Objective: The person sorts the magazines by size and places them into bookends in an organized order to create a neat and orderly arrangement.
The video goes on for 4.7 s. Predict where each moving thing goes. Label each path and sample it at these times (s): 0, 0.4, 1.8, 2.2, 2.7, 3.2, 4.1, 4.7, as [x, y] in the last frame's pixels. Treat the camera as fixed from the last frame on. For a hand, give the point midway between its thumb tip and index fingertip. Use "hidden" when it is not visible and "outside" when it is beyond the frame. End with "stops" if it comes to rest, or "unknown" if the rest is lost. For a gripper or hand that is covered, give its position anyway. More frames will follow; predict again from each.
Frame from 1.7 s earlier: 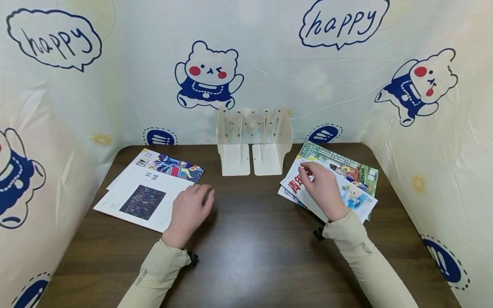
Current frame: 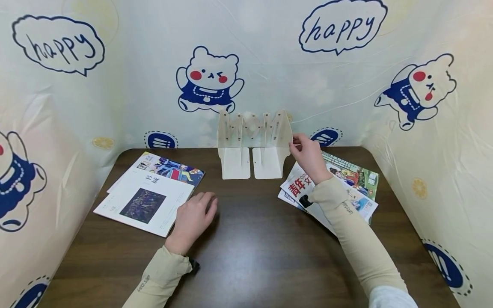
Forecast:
left hand: [208, 200] [202, 197] [131, 199] [106, 201] [96, 208] [93, 211] [102, 207] [109, 201]

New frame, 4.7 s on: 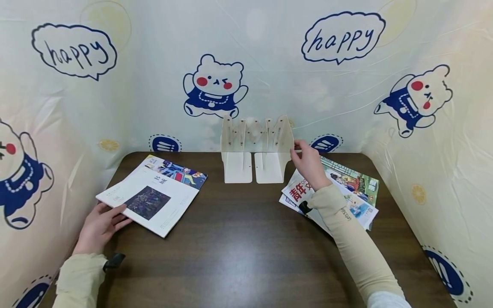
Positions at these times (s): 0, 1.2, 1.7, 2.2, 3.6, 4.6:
white magazine with dark square picture: [149, 199] [149, 195] [150, 192] [152, 188] [164, 184] [182, 187]
left hand: [114, 202] [119, 196] [118, 191] [123, 188] [140, 188] [157, 193]

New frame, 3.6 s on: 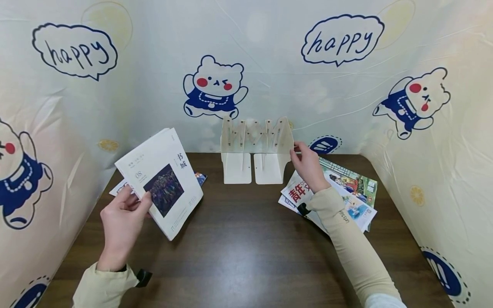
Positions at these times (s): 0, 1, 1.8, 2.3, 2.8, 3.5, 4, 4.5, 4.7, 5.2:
white magazine with dark square picture: [164, 184] [182, 187] [200, 185] [211, 183] [217, 179] [220, 171] [222, 168] [223, 161] [224, 158] [227, 151]
left hand: [140, 188] [157, 193] [176, 191] [189, 188] [196, 183] [202, 175] [205, 170] [208, 164] [209, 162] [213, 156]

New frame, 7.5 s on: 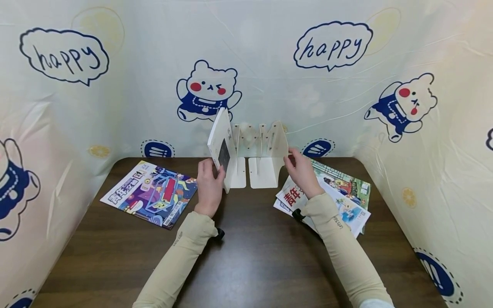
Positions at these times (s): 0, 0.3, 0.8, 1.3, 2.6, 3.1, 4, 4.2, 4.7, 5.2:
left hand: [212, 163] [212, 164] [212, 167] [211, 174] [171, 186] [152, 190] [123, 201] [118, 203] [110, 208] [104, 204]

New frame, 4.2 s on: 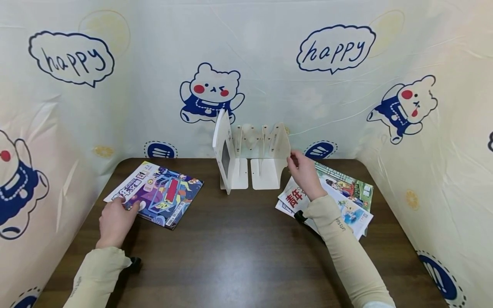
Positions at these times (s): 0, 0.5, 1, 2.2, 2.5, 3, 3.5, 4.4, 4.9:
left hand: [122, 203] [113, 208] [107, 204] [102, 202] [110, 202] [119, 193] [131, 193] stops

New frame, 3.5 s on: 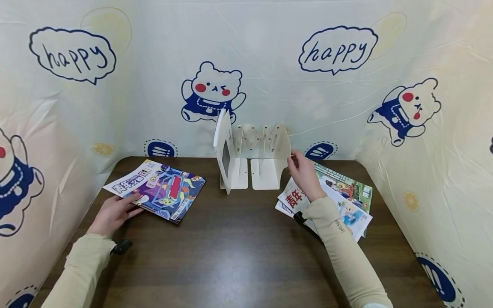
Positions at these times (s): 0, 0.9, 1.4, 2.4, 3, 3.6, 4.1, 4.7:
purple illustrated magazine: [158, 191] [159, 190] [158, 189] [155, 179] [156, 175] [158, 175] [161, 177] [168, 182]
left hand: [131, 191] [132, 192] [130, 191] [128, 182] [133, 179] [137, 181] [139, 182] [144, 193]

